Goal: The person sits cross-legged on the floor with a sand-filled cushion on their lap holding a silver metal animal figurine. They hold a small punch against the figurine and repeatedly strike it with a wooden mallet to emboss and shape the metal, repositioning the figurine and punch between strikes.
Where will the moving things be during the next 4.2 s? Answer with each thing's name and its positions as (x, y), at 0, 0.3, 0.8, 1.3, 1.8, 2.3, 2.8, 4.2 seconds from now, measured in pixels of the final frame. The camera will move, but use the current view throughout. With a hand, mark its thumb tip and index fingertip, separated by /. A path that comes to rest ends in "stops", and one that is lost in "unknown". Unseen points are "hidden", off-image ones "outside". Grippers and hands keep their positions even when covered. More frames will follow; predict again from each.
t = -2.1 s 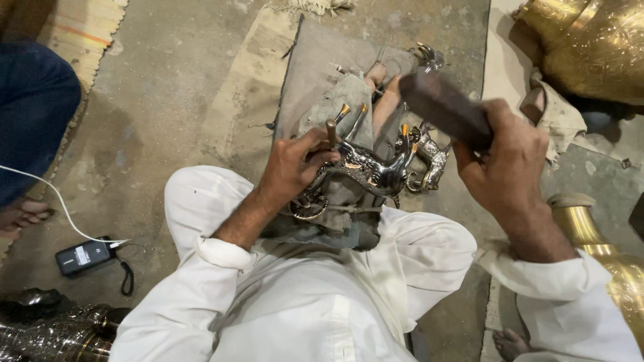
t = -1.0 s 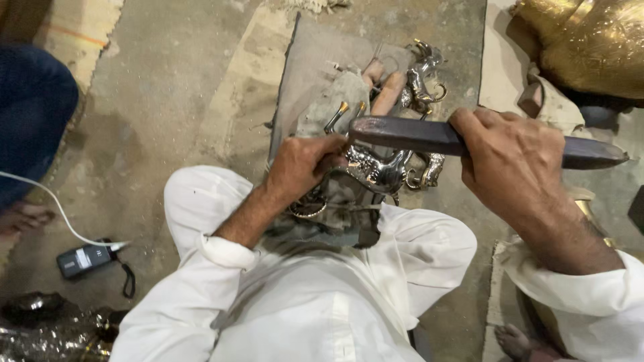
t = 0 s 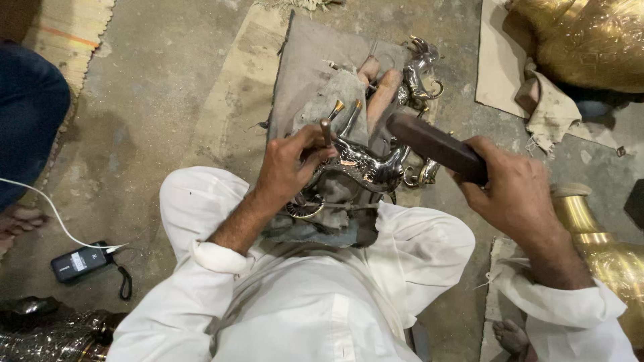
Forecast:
dark wooden mallet bar: (463, 160) (469, 120) (451, 124) (472, 147) (458, 173) (441, 189) (479, 139) (454, 139)
small metal punch: (327, 137) (324, 145) (321, 148) (350, 150) (360, 157) (362, 162) (324, 151) (317, 152)
left hand: (334, 153)/(331, 131) (333, 156)/(327, 139) (334, 157)/(325, 146) (344, 162)/(352, 142) (348, 166)/(360, 154) (342, 161)/(362, 152) (332, 161)/(326, 145) (330, 160)/(321, 147)
right hand: (461, 179)/(466, 152) (447, 126)/(470, 102) (437, 108)/(435, 102) (463, 146)/(465, 130) (460, 177)/(464, 163) (451, 203)/(452, 180) (449, 141)/(477, 128) (457, 132)/(462, 114)

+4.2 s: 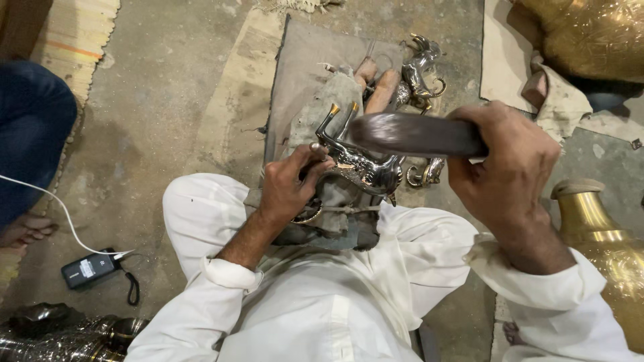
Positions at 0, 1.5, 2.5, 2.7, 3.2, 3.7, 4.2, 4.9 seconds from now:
dark wooden mallet bar: (453, 139) (409, 166) (452, 111) (450, 119) (453, 138) (454, 109) (431, 86) (457, 112)
small metal punch: (316, 155) (276, 130) (338, 116) (343, 118) (360, 130) (340, 119) (322, 115) (353, 129)
silver horned animal figurine: (354, 167) (333, 157) stops
left hand: (330, 163)/(319, 150) (295, 150)/(289, 131) (333, 138)/(329, 117) (335, 140)/(333, 119) (341, 150)/(349, 130) (333, 140)/(332, 118) (327, 135)/(314, 116) (342, 145)/(348, 125)
right hand: (455, 132)/(460, 114) (389, 167)/(395, 158) (446, 125)/(438, 86) (447, 129)/(443, 97) (441, 163)/(451, 135) (439, 130)/(453, 106) (429, 98)/(416, 60) (457, 136)/(456, 108)

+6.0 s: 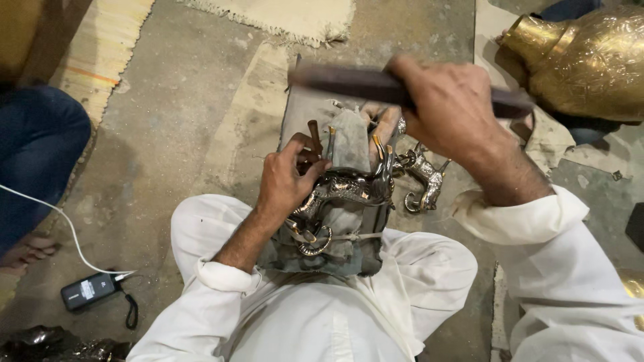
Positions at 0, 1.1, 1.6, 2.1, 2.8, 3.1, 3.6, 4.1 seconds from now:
dark wooden mallet bar: (411, 90) (462, 174) (438, 119) (418, 99) (415, 101) (440, 107) (455, 138) (457, 163)
small metal punch: (316, 143) (343, 149) (331, 141) (312, 147) (316, 154) (337, 157) (339, 152) (353, 160)
left hand: (327, 161)/(313, 148) (340, 170)/(342, 148) (333, 163)/(327, 144) (325, 163)/(312, 153) (325, 170)/(316, 158) (334, 172)/(337, 155) (337, 172)/(334, 151) (342, 175)/(345, 158)
right hand: (411, 101)/(398, 82) (457, 181)/(452, 157) (436, 123)/(425, 98) (404, 99)/(388, 81) (422, 116)/(415, 92) (442, 122)/(441, 101) (447, 160)/(461, 141) (456, 170)/(453, 149)

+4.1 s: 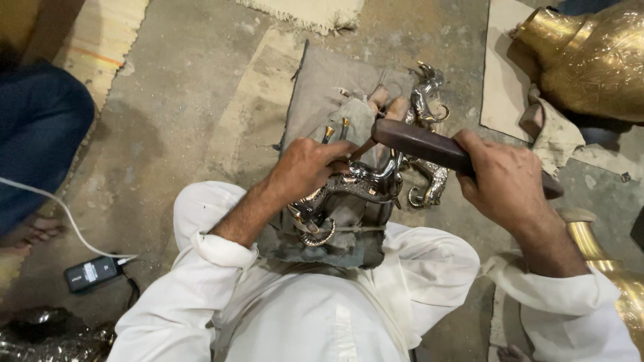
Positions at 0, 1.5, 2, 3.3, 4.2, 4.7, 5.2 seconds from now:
dark wooden mallet bar: (465, 158) (421, 73) (421, 91) (453, 107) (424, 99) (461, 112) (479, 140)
small metal punch: (358, 152) (311, 142) (315, 147) (319, 148) (309, 169) (329, 153) (342, 160)
left hand: (347, 167)/(350, 149) (329, 158)/(315, 150) (329, 163)/(320, 154) (327, 161)/(321, 148) (329, 167)/(317, 161) (336, 168)/(328, 155) (338, 172)/(340, 155)
right hand: (464, 165)/(462, 144) (388, 77)/(378, 63) (415, 93)/(405, 74) (434, 105)/(424, 89) (394, 97)/(386, 86) (447, 113)/(435, 96) (470, 144)/(460, 126)

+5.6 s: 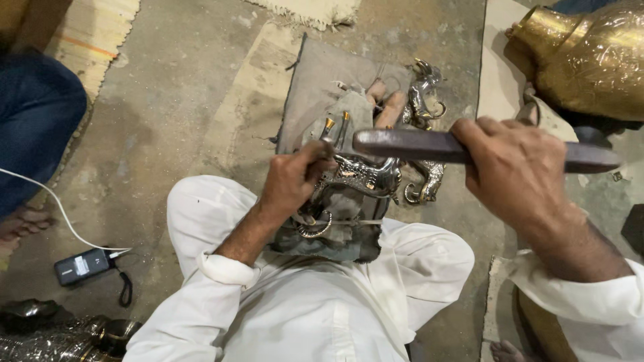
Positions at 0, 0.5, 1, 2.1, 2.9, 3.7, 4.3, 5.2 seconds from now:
dark wooden mallet bar: (485, 150) (409, 116) (417, 140) (440, 195) (448, 143) (440, 98) (445, 108) (428, 164)
small metal punch: (326, 154) (305, 164) (275, 150) (361, 147) (352, 136) (325, 137) (313, 139) (350, 132)
left hand: (332, 164)/(333, 148) (324, 168)/(313, 160) (303, 157)/(296, 151) (349, 165)/(357, 143) (344, 157)/(340, 136) (335, 153)/(320, 143) (327, 151)/(314, 142) (342, 155)/(346, 136)
right hand: (472, 153)/(463, 135) (391, 113)/(386, 101) (399, 136)/(401, 119) (414, 204)/(425, 196) (445, 157)/(447, 130) (434, 109)/(425, 84) (437, 114)/(433, 93) (413, 189)/(418, 159)

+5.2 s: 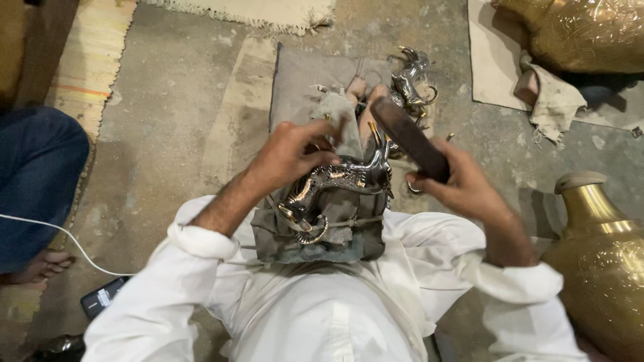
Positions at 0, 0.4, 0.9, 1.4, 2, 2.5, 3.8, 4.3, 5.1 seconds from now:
dark wooden mallet bar: (423, 153) (426, 187) (436, 191) (435, 188) (443, 146) (430, 160) (438, 209) (433, 172) (464, 167)
small metal punch: (338, 133) (359, 157) (365, 167) (356, 165) (336, 148) (337, 147) (357, 166) (344, 166) (344, 165)
left hand: (334, 157)/(335, 138) (339, 174)/(354, 154) (340, 173)/(356, 163) (336, 173)/(347, 161) (333, 165)/(328, 146) (332, 168)/(336, 144) (333, 170)/(350, 160) (331, 176)/(336, 161) (336, 179)/(339, 160)
right hand: (411, 180)/(412, 149) (408, 193)/(424, 181) (425, 200)/(437, 186) (430, 191)/(440, 172) (442, 149)/(440, 125) (433, 177)/(432, 150) (435, 217)/(440, 196) (440, 178)/(441, 160) (440, 175)/(452, 160)

